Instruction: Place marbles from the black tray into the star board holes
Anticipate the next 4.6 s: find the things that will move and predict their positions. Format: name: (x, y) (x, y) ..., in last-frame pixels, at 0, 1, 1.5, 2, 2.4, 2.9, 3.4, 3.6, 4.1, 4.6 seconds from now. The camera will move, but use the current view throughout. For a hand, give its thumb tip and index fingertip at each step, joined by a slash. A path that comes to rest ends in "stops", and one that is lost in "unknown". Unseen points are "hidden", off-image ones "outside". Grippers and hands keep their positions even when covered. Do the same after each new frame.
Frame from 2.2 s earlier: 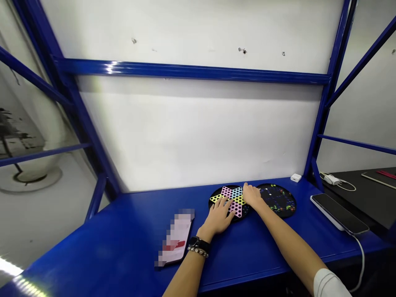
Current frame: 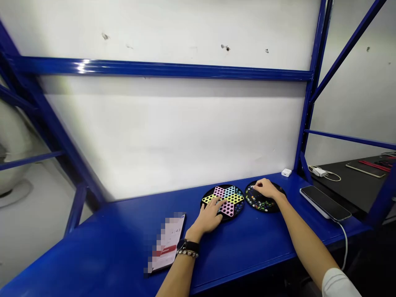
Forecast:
right hand: (254, 186)/(256, 192) (259, 207)/(257, 204) (254, 202)/(252, 198) (256, 194)/(255, 194) (259, 198)/(255, 201) (256, 199)/(256, 198) (259, 175)/(260, 180) (251, 182)/(257, 188) (244, 195)/(247, 200) (243, 194)/(246, 199)

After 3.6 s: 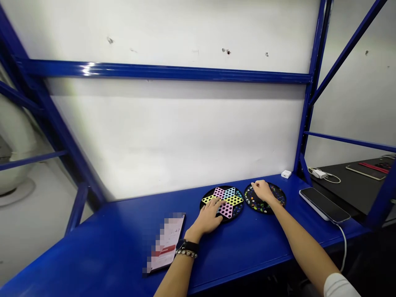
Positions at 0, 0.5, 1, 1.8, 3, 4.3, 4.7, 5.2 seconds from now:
star-shaped Chinese checkers board: (222, 204) (222, 204) (222, 204) (222, 204) (222, 204) (224, 213) stops
left hand: (218, 218)/(226, 202) (218, 218)/(225, 202) (218, 218)/(225, 202) (218, 218)/(225, 202) (218, 218)/(225, 203) (212, 231)/(225, 213) (216, 230)/(226, 214) (217, 230)/(226, 213)
right hand: (251, 183)/(256, 190) (243, 196)/(246, 201) (242, 195)/(245, 200) (253, 178)/(256, 185) (247, 202)/(243, 195) (255, 176)/(258, 183) (223, 186)/(228, 191) (228, 194)/(228, 195)

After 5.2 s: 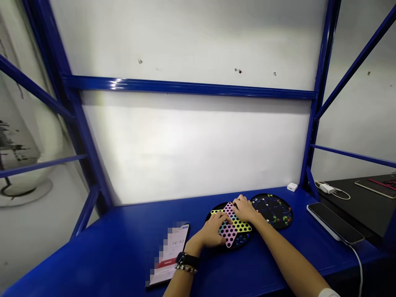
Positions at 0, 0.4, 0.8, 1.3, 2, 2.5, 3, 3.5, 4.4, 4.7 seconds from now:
right hand: (234, 205)/(233, 206) (260, 201)/(254, 199) (253, 206)/(250, 205) (250, 206)/(249, 208) (241, 206)/(238, 208) (273, 205)/(271, 205) (289, 220)/(286, 218) (285, 218)/(287, 218) (283, 198)/(288, 208) (278, 216)/(281, 221)

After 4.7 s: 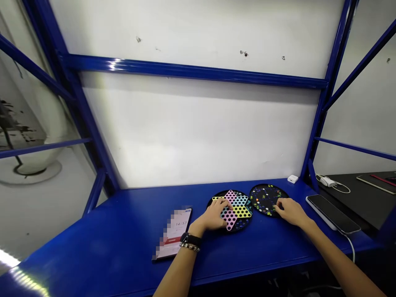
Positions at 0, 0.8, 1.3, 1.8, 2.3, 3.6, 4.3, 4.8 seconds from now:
right hand: (276, 206)/(279, 210) (267, 195)/(269, 205) (261, 207)/(263, 209) (292, 181)/(291, 186) (287, 198)/(285, 199) (285, 190)/(287, 200) (276, 188)/(278, 191) (274, 192)/(276, 193)

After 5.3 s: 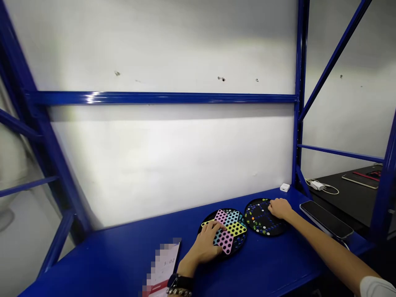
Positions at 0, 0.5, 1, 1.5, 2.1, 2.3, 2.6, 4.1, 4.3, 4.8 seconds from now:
left hand: (217, 252)/(226, 233) (217, 253)/(225, 233) (215, 239)/(221, 227) (215, 236)/(220, 228) (217, 235)/(223, 229) (218, 235)/(224, 230) (218, 229)/(223, 226) (207, 215)/(211, 216) (207, 215)/(212, 216) (211, 215)/(214, 218)
right hand: (270, 204)/(272, 207) (270, 198)/(273, 206) (272, 193)/(276, 200) (284, 193)/(284, 198) (279, 204)/(285, 210) (280, 208)/(283, 211) (278, 208)/(280, 209) (200, 261)/(202, 248) (206, 247)/(210, 238) (279, 209)/(279, 205)

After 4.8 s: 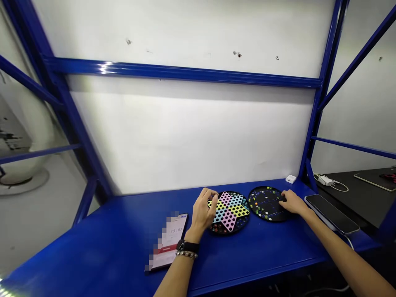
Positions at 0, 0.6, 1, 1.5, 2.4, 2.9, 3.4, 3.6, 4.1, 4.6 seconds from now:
left hand: (215, 195)/(218, 198) (218, 196)/(221, 200) (219, 196)/(221, 201) (220, 197)/(221, 202) (220, 197)/(222, 202) (220, 197)/(222, 203) (220, 197)/(223, 202) (221, 198)/(224, 203) (253, 210)/(252, 207) (267, 211)/(265, 209)
right hand: (280, 199)/(281, 195) (270, 189)/(266, 189) (271, 176)/(268, 181) (252, 192)/(257, 194) (250, 199)/(254, 201) (250, 199)/(254, 199) (253, 200)/(256, 199) (253, 200)/(256, 200) (251, 201)/(255, 202) (265, 180)/(269, 188)

